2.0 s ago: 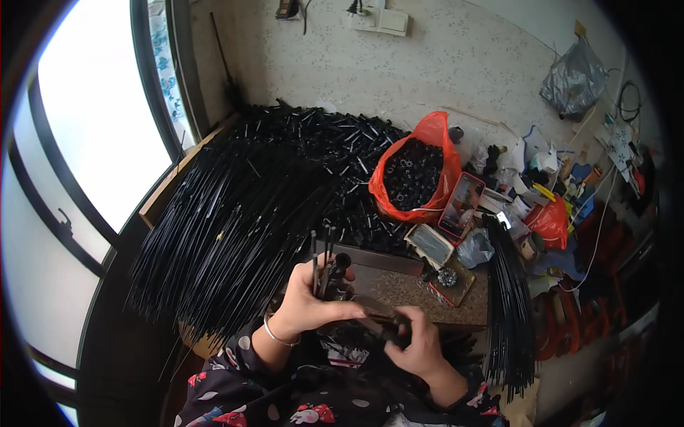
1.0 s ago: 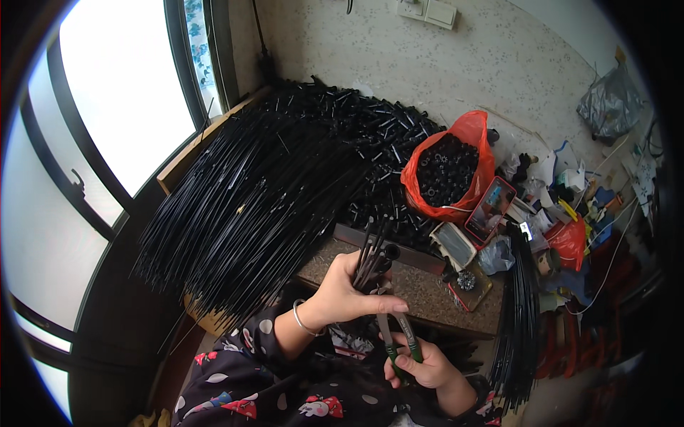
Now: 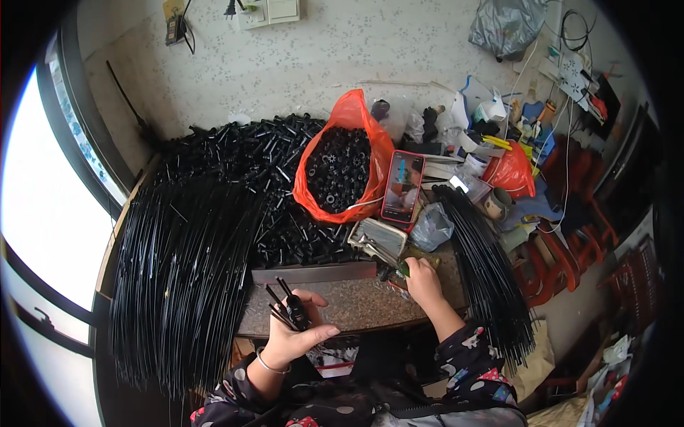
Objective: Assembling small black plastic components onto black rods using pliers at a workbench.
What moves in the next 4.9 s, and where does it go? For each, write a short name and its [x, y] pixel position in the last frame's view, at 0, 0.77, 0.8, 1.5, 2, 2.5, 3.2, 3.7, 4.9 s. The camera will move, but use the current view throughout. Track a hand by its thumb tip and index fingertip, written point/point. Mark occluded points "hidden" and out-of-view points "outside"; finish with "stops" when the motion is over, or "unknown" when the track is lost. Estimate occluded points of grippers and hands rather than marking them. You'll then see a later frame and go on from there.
green-handled pliers: [387, 258] [382, 324] [383, 325] [358, 314] [324, 385] [339, 370] [345, 328] [377, 303] [375, 305]
black rod bundle with plastic sleeve: [295, 316] [328, 340] [328, 341] [301, 351] [280, 335] [292, 330] [264, 331] [192, 347] [328, 343]
left hand: [337, 331]/[321, 306] [370, 358]/[350, 308] [369, 359]/[348, 309] [336, 369]/[329, 319] [324, 360]/[309, 334] [326, 350]/[311, 336] [304, 340]/[291, 312] [125, 328]/[145, 334] [343, 341]/[329, 340]
right hand: [407, 273]/[409, 263] [348, 343]/[359, 329] [347, 345]/[357, 331] [341, 353]/[341, 336] [358, 390]/[339, 363] [368, 376]/[368, 364] [366, 345]/[368, 325] [386, 316]/[397, 293] [351, 333]/[357, 326]

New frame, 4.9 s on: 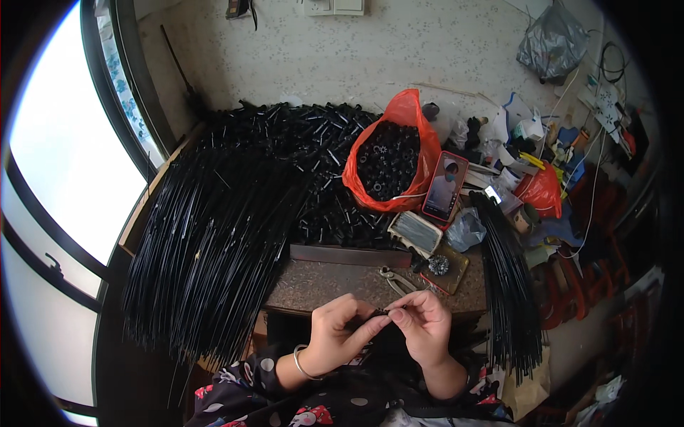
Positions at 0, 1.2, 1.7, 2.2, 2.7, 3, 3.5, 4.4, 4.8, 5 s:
black rod bundle with plastic sleeve: [369, 320] [393, 314] [365, 338] [354, 349] [351, 350] [364, 344] [378, 324] [367, 331] [356, 340] [360, 333]
black plastic ring cap: hidden hidden [380, 298] [372, 321] [368, 327] [377, 328] [394, 303] [375, 318] [358, 326] [362, 320]
left hand: [383, 319]/[370, 318] [359, 168]/[357, 167] [367, 299]/[378, 285] [360, 318]/[368, 312] [356, 325]/[365, 322] [368, 331]/[376, 324] [375, 311]/[373, 305] [381, 331]/[380, 311] [350, 330]/[365, 326] [370, 327]/[369, 316]
right hand: [393, 312]/[399, 307] [427, 277]/[424, 274] [395, 319]/[394, 306] [378, 330]/[382, 317] [377, 332]/[379, 316] [384, 328]/[374, 311] [395, 311]/[395, 292] [379, 326]/[388, 304] [368, 339]/[387, 317] [380, 327]/[388, 319]

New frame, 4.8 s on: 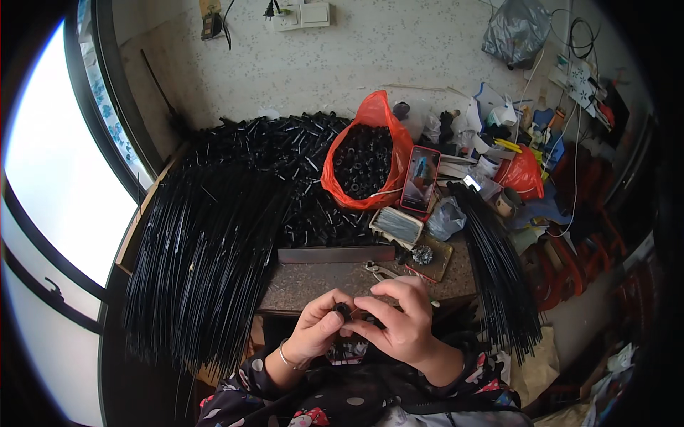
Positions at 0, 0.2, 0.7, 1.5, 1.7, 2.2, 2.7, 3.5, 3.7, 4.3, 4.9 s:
green-handled pliers: [395, 281] [395, 281] [394, 286] [352, 338] [348, 338] [352, 319] [350, 328] [359, 339] [363, 326] [362, 334] [420, 237]
black rod bundle with plastic sleeve: [340, 323] [344, 317] [329, 323] [292, 315] [291, 314] [295, 309] [301, 306] [305, 307] [303, 304] [311, 304] [314, 302]
black plastic ring cap: [341, 311] [346, 305] [329, 317] [307, 307] [302, 305] [288, 298] [296, 295] [305, 294] [301, 292] [308, 294] [312, 296]
left hand: [333, 313]/[349, 311] [353, 310]/[352, 301] [353, 324]/[351, 323] [281, 288]/[323, 278] [279, 292]/[319, 281] [306, 292]/[315, 272] [344, 319]/[324, 276] [340, 329]/[329, 277] [341, 321]/[326, 279] [343, 299]/[332, 279] [350, 302]/[336, 271]
right hand: [352, 322]/[366, 297] [362, 309]/[368, 300] [410, 312]/[407, 297] [389, 349]/[371, 354] [384, 347]/[361, 349] [373, 338]/[369, 292] [363, 361]/[354, 317] [386, 372]/[369, 371] [376, 346]/[375, 308] [372, 357]/[358, 338] [426, 256]/[431, 250]

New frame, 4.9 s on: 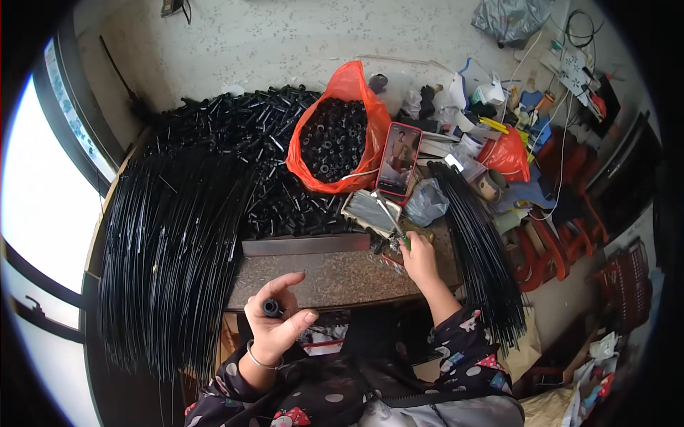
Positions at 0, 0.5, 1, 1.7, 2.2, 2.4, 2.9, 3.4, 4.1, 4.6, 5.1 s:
green-handled pliers: [394, 223] [381, 223] [398, 254] [439, 291] [408, 289] [406, 288] [370, 273] [340, 349] [325, 341] [338, 280] [349, 278]
black rod bundle with plastic sleeve: [275, 314] [280, 306] [328, 314] [332, 353] [325, 330] [325, 331] [276, 329] [268, 328] [252, 329] [244, 333] [265, 328]
black plastic ring cap: [271, 307] [278, 301] [329, 305] [332, 348] [325, 322] [325, 324] [275, 321] [265, 318] [248, 319] [242, 327] [125, 301]
left hand: [315, 312]/[297, 276] [319, 307]/[306, 277] [370, 317]/[351, 271] [375, 358]/[354, 304] [366, 336]/[346, 290] [366, 338]/[344, 289] [314, 338]/[298, 268] [306, 330]/[292, 297] [286, 322]/[274, 303] [259, 324]/[277, 305] [109, 304]/[126, 268]
right hand: [401, 244]/[406, 237] [398, 246]/[401, 236] [355, 302]/[363, 286] [366, 310]/[380, 300] [343, 331]/[354, 314] [344, 332]/[354, 313] [353, 325]/[348, 314] [358, 372]/[334, 357] [334, 358]/[321, 330] [350, 298]/[365, 284] [340, 335]/[337, 296]

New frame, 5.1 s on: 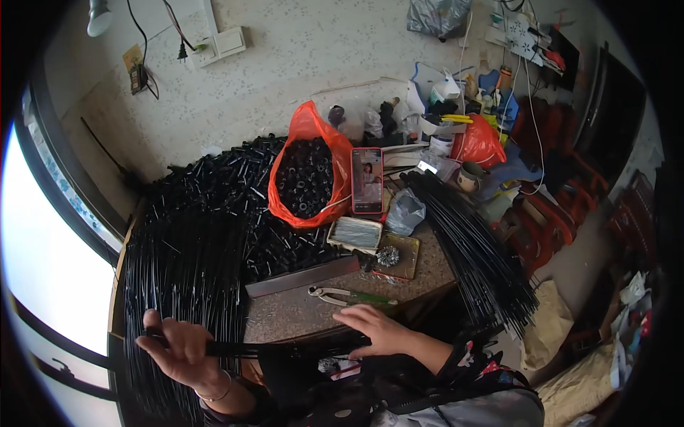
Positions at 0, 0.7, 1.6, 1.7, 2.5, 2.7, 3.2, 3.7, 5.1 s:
green-handled pliers: [348, 297] [348, 297] [342, 293] [344, 294] [365, 293] stops
black rod bundle with plastic sleeve: [273, 348] [474, 237] hidden hidden hidden hidden hidden hidden hidden
bunch of thin black rods: hidden hidden hidden hidden [134, 345] [124, 273] [209, 209] [235, 248] [288, 238]
left hand: [140, 338]/[151, 308] [299, 343]/[303, 333] [201, 318]/[195, 319] [200, 320]/[193, 320] [148, 321]/[141, 332] [141, 298]/[142, 310] [232, 222]/[232, 225] [229, 264]/[257, 265] [232, 247]/[229, 252]
right hand: [350, 350]/[338, 315] [484, 251]/[489, 233] [351, 307]/[340, 300] [353, 306]/[342, 300] [367, 303]/[357, 298] [365, 302]/[356, 296] [381, 300]/[372, 293] [319, 326]/[310, 320] [336, 305]/[329, 298]

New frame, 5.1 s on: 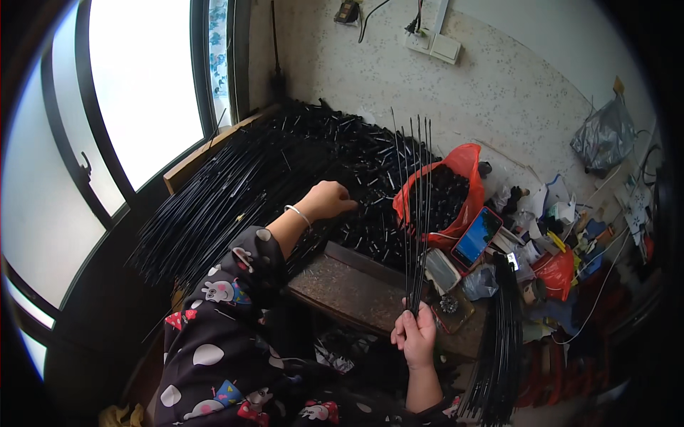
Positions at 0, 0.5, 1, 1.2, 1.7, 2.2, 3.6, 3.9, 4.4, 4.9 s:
bunch of thin black rods: [415, 235] [406, 234] [424, 238] [414, 234] [413, 246] [376, 309] [372, 298] [375, 299] [385, 288] [394, 280]
single thin black rod: hidden hidden [286, 176] [341, 194] hidden hidden hidden hidden hidden hidden
left hand: [353, 204]/[344, 205] [291, 234]/[288, 234] [280, 190]/[276, 193] [344, 215]/[346, 218] [413, 283]/[421, 281] [368, 330]/[379, 317] [362, 339]/[382, 332] [368, 334]/[383, 324] [389, 326]/[401, 322] [397, 315]/[408, 308]
right hand: [408, 311]/[405, 301] [390, 305]/[389, 297] [399, 312]/[398, 305] [392, 308]/[392, 300] [392, 328]/[383, 315] [437, 249]/[417, 247] [389, 317]/[365, 305] [376, 318]/[375, 306] [425, 265]/[419, 259] [441, 273]/[441, 271]

